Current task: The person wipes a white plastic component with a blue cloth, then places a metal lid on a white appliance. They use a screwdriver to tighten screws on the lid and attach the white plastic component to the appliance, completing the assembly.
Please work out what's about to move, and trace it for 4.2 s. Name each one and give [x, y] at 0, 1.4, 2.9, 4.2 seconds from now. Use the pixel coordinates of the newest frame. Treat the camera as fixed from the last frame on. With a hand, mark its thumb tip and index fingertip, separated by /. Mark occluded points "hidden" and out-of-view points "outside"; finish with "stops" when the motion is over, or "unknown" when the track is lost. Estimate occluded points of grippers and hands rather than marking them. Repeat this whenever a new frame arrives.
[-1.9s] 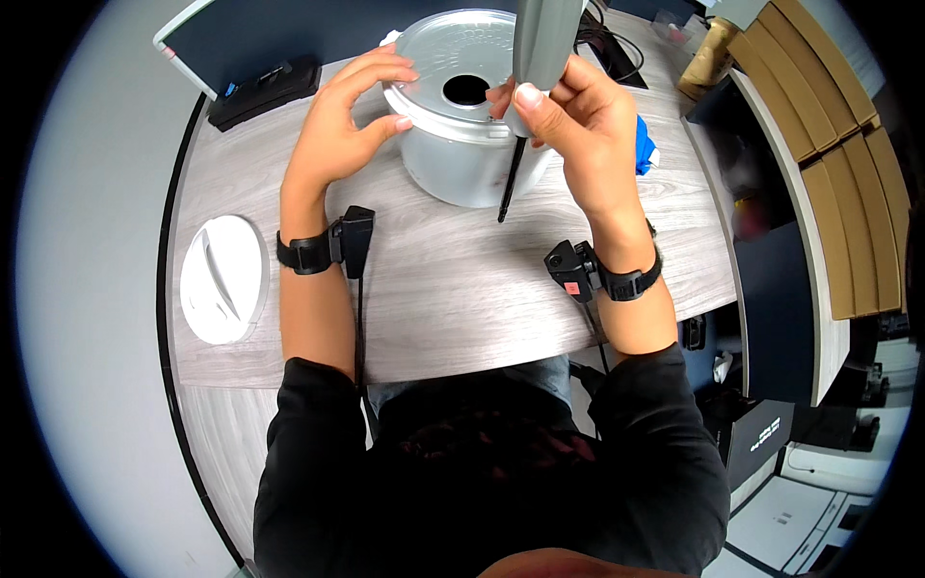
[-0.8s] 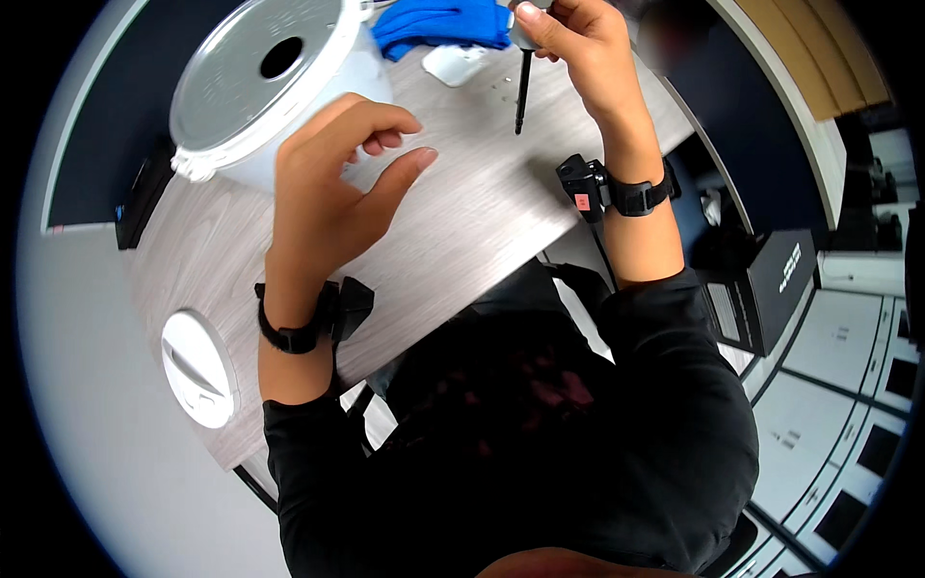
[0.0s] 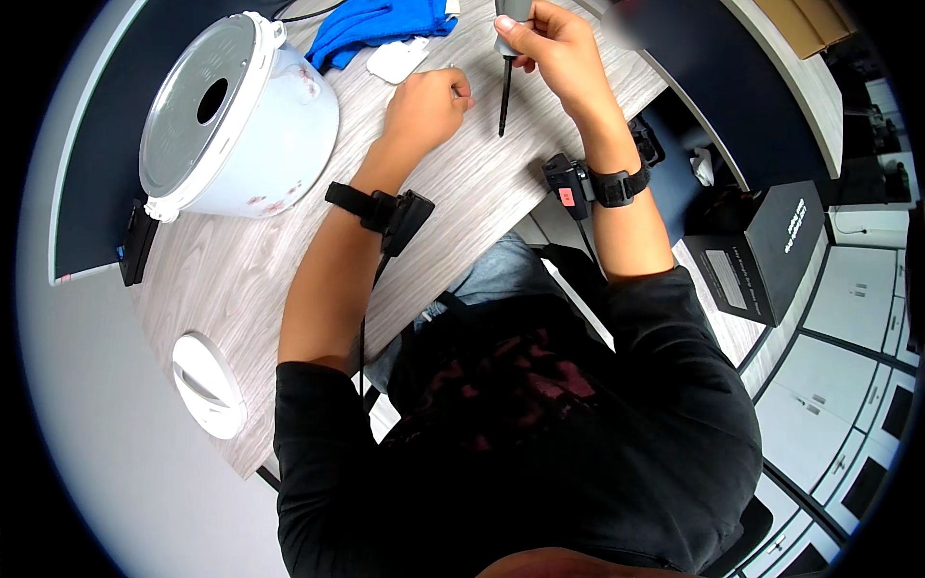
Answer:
gray screwdriver with black shaft: [510, 35] [243, 81] [142, 128] [147, 132]
small metal screw: hidden [295, 170] [187, 159] hidden
left hand: [469, 104]/[458, 97] [300, 169]/[289, 150] [208, 149]/[189, 124] [192, 139]/[194, 128]
right hand: [490, 23]/[497, 31] [206, 58]/[208, 43] [78, 112]/[92, 95] [87, 155]/[95, 112]

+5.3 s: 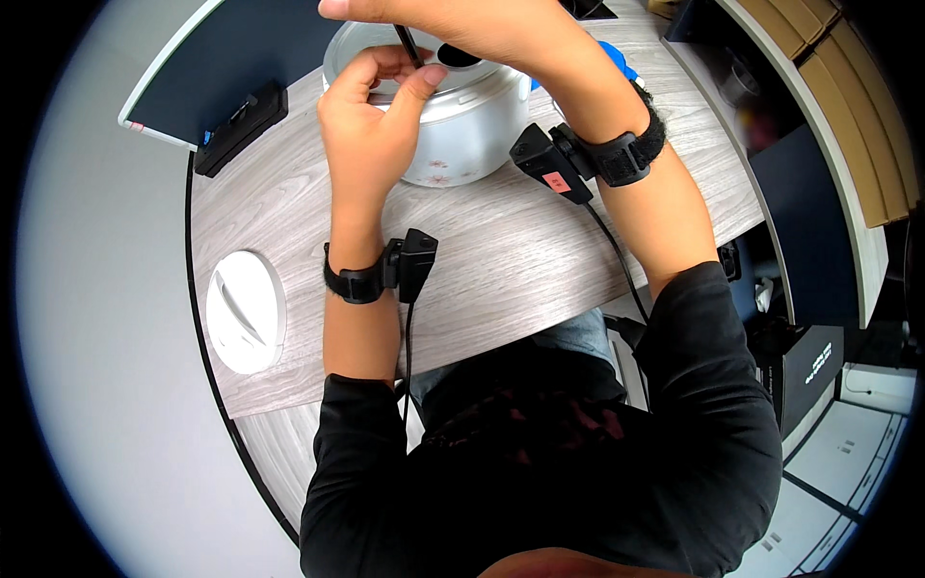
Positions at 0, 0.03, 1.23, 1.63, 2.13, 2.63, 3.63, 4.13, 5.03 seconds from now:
white rice cooker with metal lid: [438, 95] [438, 95] [438, 95] [438, 95] [417, 93] [418, 97] [442, 93] stops
gray screwdriver with black shaft: [405, 35] [406, 35] [418, 14] [394, 26] [468, 45] [497, 67] [687, 112] [685, 123] [555, 26]
small metal screw: hidden hidden hidden hidden hidden hidden [628, 145] [589, 138] [471, 128]
left hand: [429, 62]/[431, 52] [429, 63]/[431, 54] [428, 57]/[443, 53] [424, 68]/[429, 43] [359, 134]/[349, 70] [398, 148]/[374, 93] [595, 183]/[600, 162] [601, 150]/[602, 140] [460, 130]/[465, 118]
right hand: outside outside outside outside [435, 36]/[439, 26] [469, 69]/[466, 54] [683, 97]/[681, 98] [678, 107]/[674, 109] outside

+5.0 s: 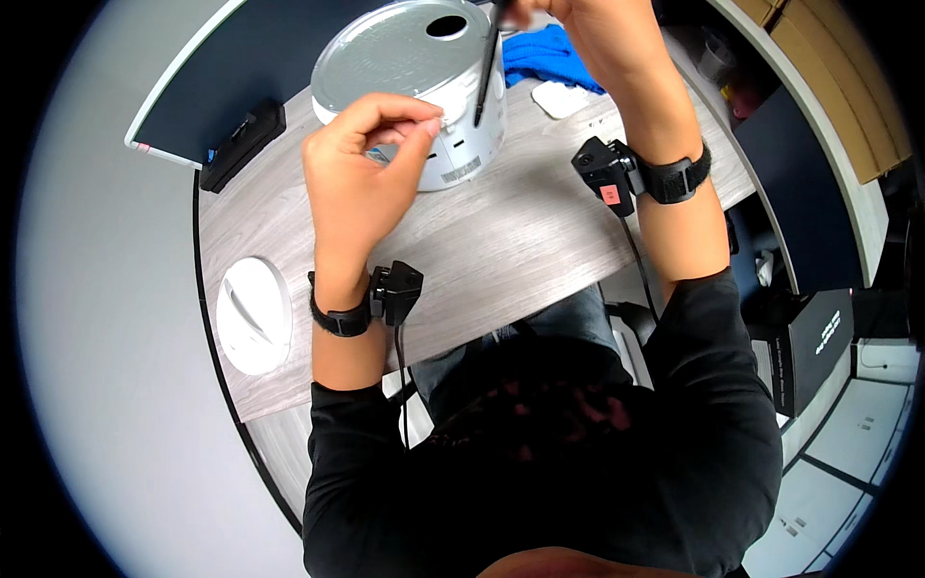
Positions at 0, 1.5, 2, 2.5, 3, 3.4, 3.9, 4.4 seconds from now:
white rice cooker with metal lid: [415, 87] [415, 87] [415, 87] [415, 87] [415, 87] [415, 87] [415, 87] [405, 103]
gray screwdriver with black shaft: [497, 17] [398, 32] [390, 35] [398, 28] [394, 33] [394, 41] [439, 31] [437, 72]
small metal screw: [441, 118] [417, 86] [415, 92] hidden hidden hidden hidden hidden
left hand: [432, 122]/[434, 110] [414, 92]/[410, 67] [411, 89]/[405, 70] [422, 66]/[416, 56] [418, 72]/[423, 54] [419, 89]/[425, 58] [379, 120]/[377, 56] [353, 131]/[342, 95]
right hand: outside outside outside outside [341, 2]/outside [325, 15]/outside outside [405, 108]/[411, 88]

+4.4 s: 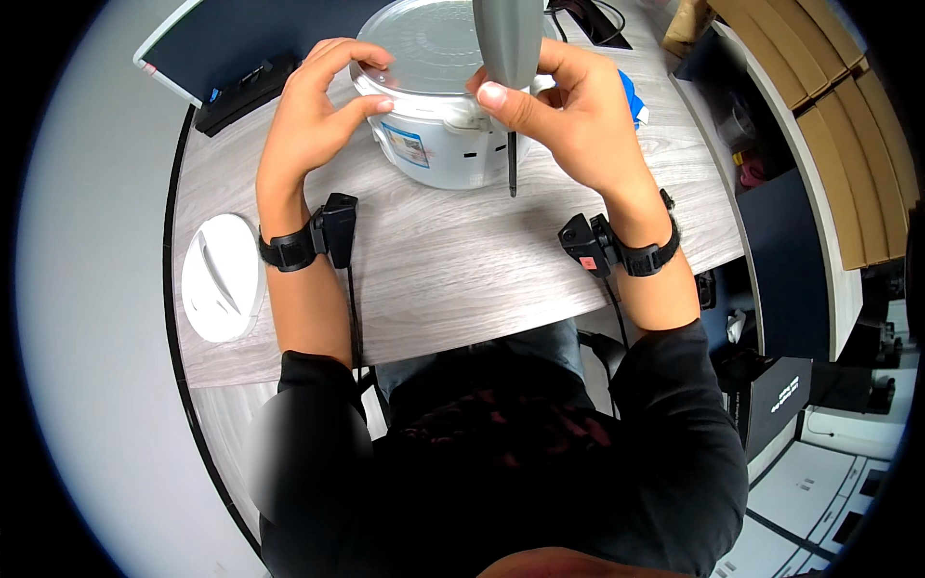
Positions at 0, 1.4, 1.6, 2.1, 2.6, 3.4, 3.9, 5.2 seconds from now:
gray screwdriver with black shaft: [510, 72] [694, 159] [693, 155] [647, 118] [543, 34] [486, 24] [486, 16] [487, 12]
small metal screw: hidden [616, 174] [605, 173] [565, 170] [461, 132] [451, 105] [479, 75] hidden
left hand: [388, 105]/[388, 64] [616, 184]/[612, 163] [611, 172]/[606, 162] [552, 170]/[556, 165] [458, 139]/[458, 111] [445, 106]/[448, 73] [466, 77]/[469, 46] [491, 60]/[493, 41]
right hand: [469, 99]/[475, 80] [694, 133]/[694, 143] [693, 130]/[691, 142] [659, 85]/[658, 83] outside outside outside outside

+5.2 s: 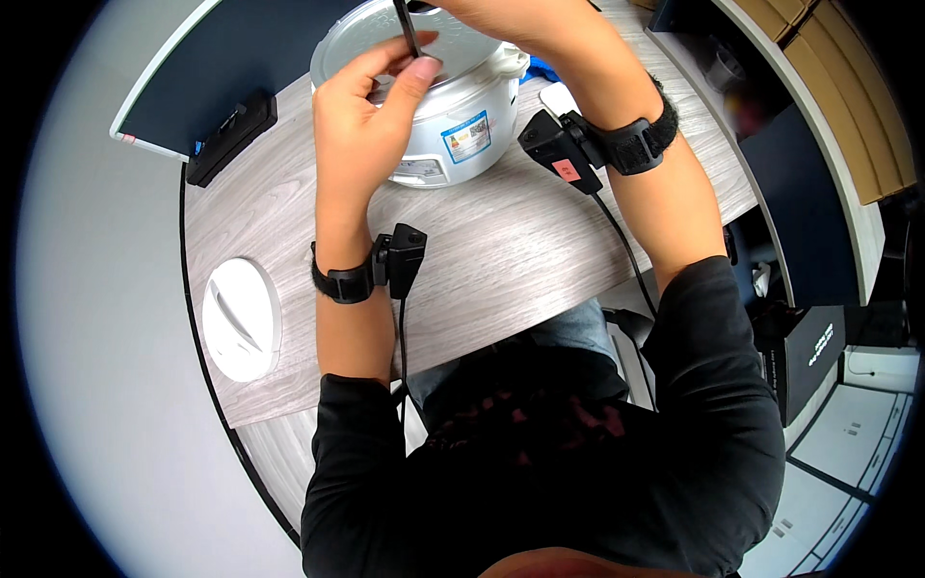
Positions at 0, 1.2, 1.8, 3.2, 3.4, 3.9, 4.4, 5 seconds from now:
white rice cooker with metal lid: [429, 91] [429, 91] [429, 91] [429, 91] [415, 89] [422, 84] [421, 73] [421, 73]
gray screwdriver with black shaft: [403, 17] [409, 20] [395, 12] [413, 20] [449, 30] [507, 20] [602, 52] [663, 102]
left hand: [434, 61]/[433, 40] [416, 62]/[424, 54] [419, 57]/[427, 51] [384, 121]/[365, 52] [368, 131]/[352, 78] [446, 120]/[409, 85] [502, 118]/[479, 81] [581, 129]/[577, 117]
right hand: outside outside outside outside [416, 43]/[422, 38] [484, 22]/[480, 23] [594, 35]/[588, 37] [655, 87]/[656, 99]

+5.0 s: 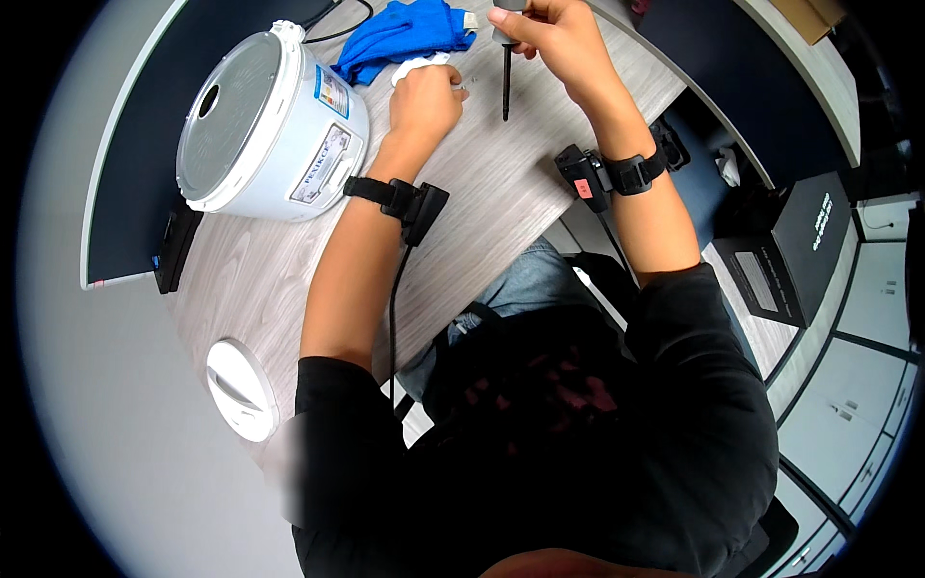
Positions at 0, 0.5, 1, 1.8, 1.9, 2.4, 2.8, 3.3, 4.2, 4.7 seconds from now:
gray screwdriver with black shaft: [507, 29] [462, 29] [272, 77] [258, 92] [259, 92] [235, 113] [170, 132] [177, 131] [181, 133] [179, 138]
small metal screw: hidden hidden [314, 177] [305, 184] [308, 187] [294, 200] [198, 188] [204, 176] hidden hidden
left hand: [459, 93]/[453, 82] [418, 108]/[424, 98] [330, 172]/[325, 162] [327, 175]/[316, 155] [331, 180]/[321, 155] [317, 185]/[309, 162] [244, 158]/[223, 137] [249, 149]/[233, 128] [233, 141]/[230, 133] [226, 134]/[227, 120]
right hand: [488, 18]/[500, 29] [440, 16]/[450, 29] [238, 48]/[250, 51] [222, 74]/[236, 72] [222, 74]/[236, 72] [200, 103]/[215, 104] [105, 118]/[128, 110] [118, 121]/[134, 109] [116, 147]/[130, 101] [131, 145]/[135, 112]

